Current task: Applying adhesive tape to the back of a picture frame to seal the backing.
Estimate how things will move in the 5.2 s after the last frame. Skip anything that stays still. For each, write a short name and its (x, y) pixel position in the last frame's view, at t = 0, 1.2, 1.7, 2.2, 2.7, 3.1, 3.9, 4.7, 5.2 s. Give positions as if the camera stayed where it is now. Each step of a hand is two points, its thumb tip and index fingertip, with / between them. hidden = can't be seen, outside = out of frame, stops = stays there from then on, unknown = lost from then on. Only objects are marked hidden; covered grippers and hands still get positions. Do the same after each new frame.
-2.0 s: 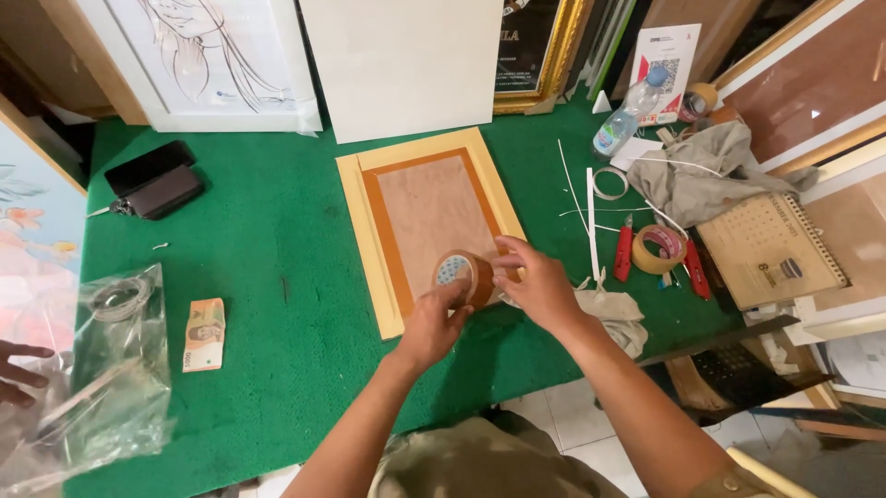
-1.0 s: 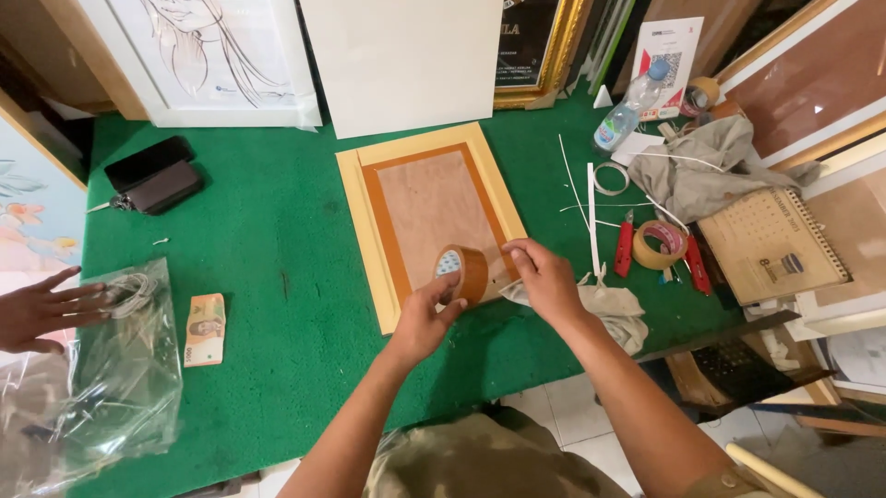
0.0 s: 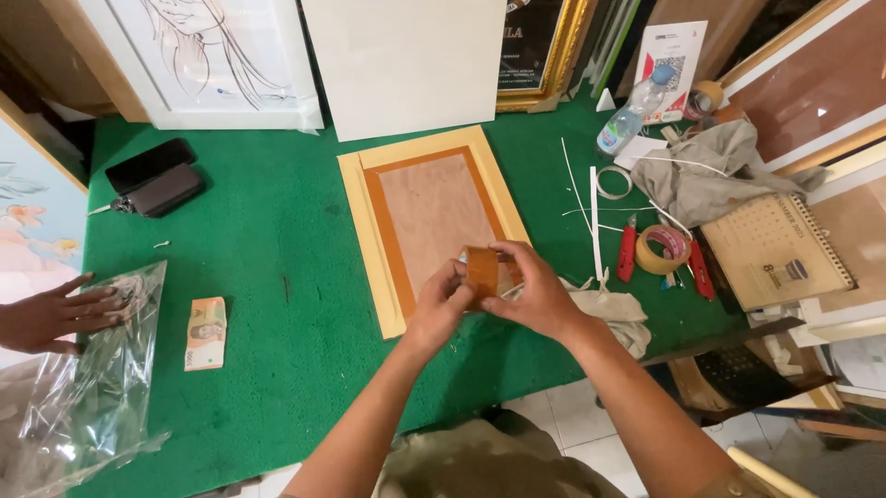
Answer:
brown packing tape roll: (479, 274) (455, 271) (454, 278) (451, 281) (451, 282) (450, 285) (448, 286) (444, 285) (450, 300)
left hand: (473, 291)/(477, 285) (476, 295)/(461, 299) (477, 301)/(458, 307) (472, 303)/(456, 307) (472, 304)/(455, 310) (470, 313)/(454, 316) (472, 313)/(454, 316) (463, 311)/(454, 305) (463, 325)/(439, 302)
right hand: (478, 308)/(491, 246) (475, 299)/(467, 250) (482, 304)/(475, 254) (477, 307)/(477, 244) (483, 295)/(484, 249) (486, 290)/(481, 249) (487, 287)/(483, 256) (477, 292)/(477, 266) (472, 287)/(475, 282)

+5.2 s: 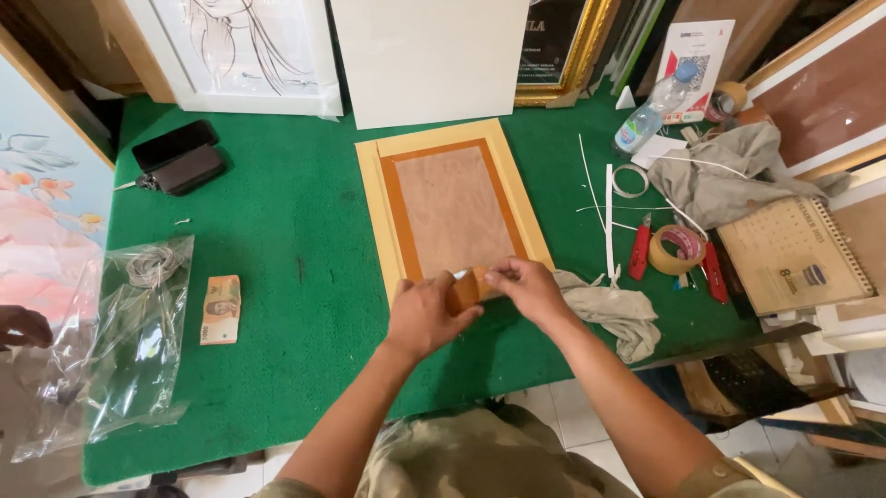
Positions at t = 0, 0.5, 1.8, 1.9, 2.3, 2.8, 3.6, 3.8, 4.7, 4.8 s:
brown packing tape roll: (462, 288) (375, 302) (391, 296) (391, 296) (394, 298) (396, 302) hidden hidden hidden hidden
small off-white rag: (620, 315) (620, 315) (620, 315) (620, 315) (620, 315) (624, 323) (553, 315) (566, 320) (533, 327) (544, 316)
left hand: (473, 313)/(451, 290) (387, 323)/(372, 289) (405, 312)/(393, 290) (406, 311)/(393, 289) stops
right hand: (485, 276)/(487, 272) (528, 265)/(533, 263) (529, 271)/(538, 273) (528, 274)/(537, 273) (526, 265)/(559, 257) (554, 310)/(554, 301) (501, 306)/(492, 282) (512, 310)/(507, 290) (466, 326)/(459, 304) (520, 305)/(517, 280)

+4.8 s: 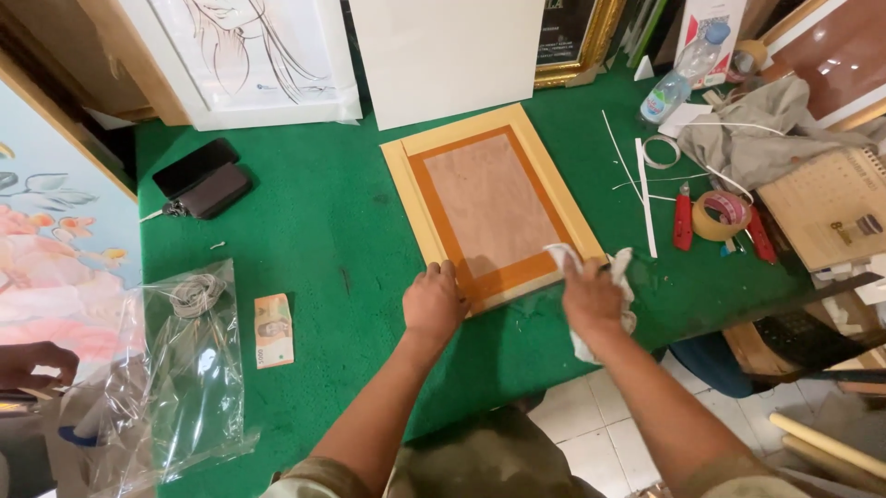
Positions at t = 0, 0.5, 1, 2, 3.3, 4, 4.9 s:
brown packing tape roll: hidden hidden hidden (430, 304) (465, 280) stops
small off-white rag: (606, 293) (597, 292) (585, 305) (594, 301) (607, 292) stops
red utility knife: (682, 219) (682, 219) (682, 219) (682, 219) (496, 268) (495, 279) (495, 289)
left hand: (466, 305)/(448, 286) (467, 305)/(448, 282) (465, 298)/(446, 281) (491, 300)/(469, 256) (473, 298)/(461, 271) stops
right hand: (575, 286)/(566, 261) (530, 294)/(520, 272) (491, 302)/(487, 297) (641, 235)/(637, 239) (494, 280)/(482, 259) (501, 295)/(480, 268) (502, 302)/(480, 282)

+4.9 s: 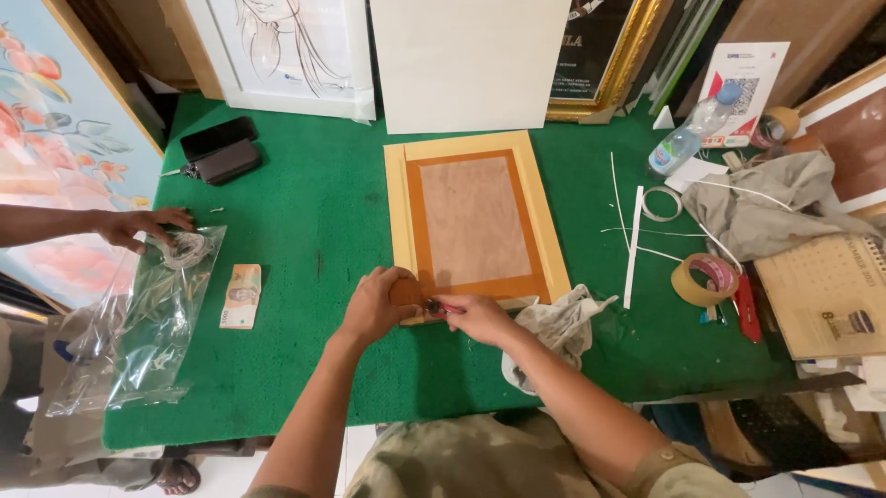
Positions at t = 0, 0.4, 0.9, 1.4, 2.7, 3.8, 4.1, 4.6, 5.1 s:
brown packing tape roll: (404, 292) (389, 295) (366, 312) (379, 315) (663, 296) (647, 300) stops
tan tape roll with pink core: (705, 279) (705, 279) (705, 279) (705, 279) (725, 273) (455, 315) (407, 303) (379, 316) hidden
red utility knife: (446, 308) (450, 308) (430, 273) (485, 302) (594, 300) stops
left hand: (416, 313)/(412, 281) (405, 312)/(391, 280) (379, 329)/(357, 302) (390, 339)/(377, 320) (669, 345)/(679, 304) (469, 348)/(456, 326) (426, 331)/(411, 298) (407, 317)/(392, 295) (406, 315)/(396, 291)
right hand: (447, 322)/(435, 298) (454, 326)/(440, 297) (412, 294)/(439, 289) (477, 314)/(492, 297) (720, 289)/(723, 273) (475, 324)/(481, 312) (510, 292)/(518, 290) (546, 293)/(549, 293) (549, 293)/(551, 294)

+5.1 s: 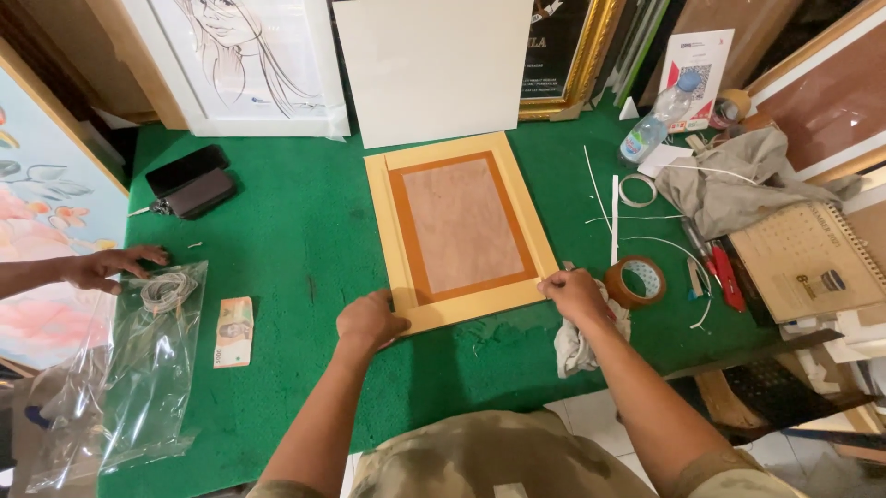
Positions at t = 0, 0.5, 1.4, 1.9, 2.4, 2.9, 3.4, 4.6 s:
tan tape roll with pink core: hidden hidden (354, 338) (357, 336) (358, 334) (378, 329) (378, 329) hidden
long dark metal ruler: (759, 354) (759, 354) (759, 354) (759, 354) (759, 354) (759, 354) (710, 365) (749, 422)
left hand: (408, 328)/(393, 304) (408, 325)/(393, 303) (411, 325)/(391, 304) (410, 326)/(392, 305) (409, 323)/(390, 303) (515, 362)/(506, 320) (618, 363)/(632, 336) (851, 390)/(818, 407)
right hand: (545, 287)/(547, 288) (543, 287)/(545, 290) (545, 301)/(554, 276) (520, 306)/(525, 289) (564, 310)/(564, 300) (601, 302)/(599, 293) (791, 325)/(809, 334) outside/(865, 369)

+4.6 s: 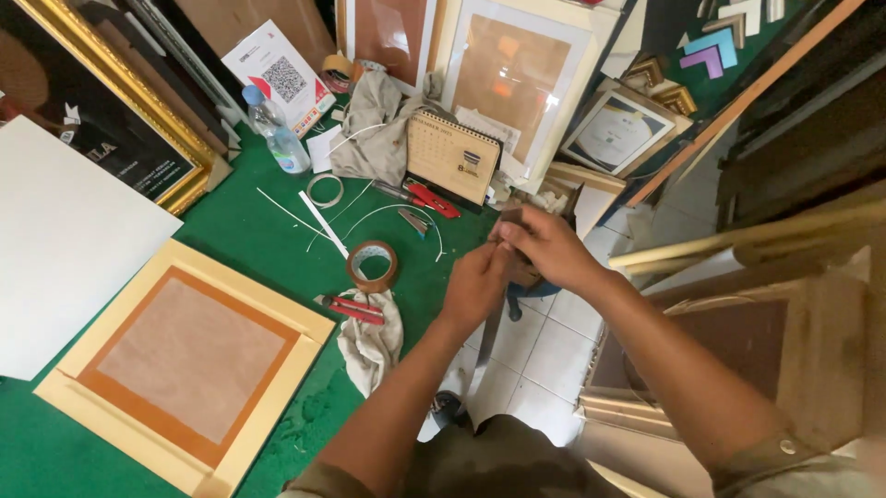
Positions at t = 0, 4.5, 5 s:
left hand: (506, 248)/(509, 271) (649, 313)/(662, 272) (621, 305)/(635, 264)

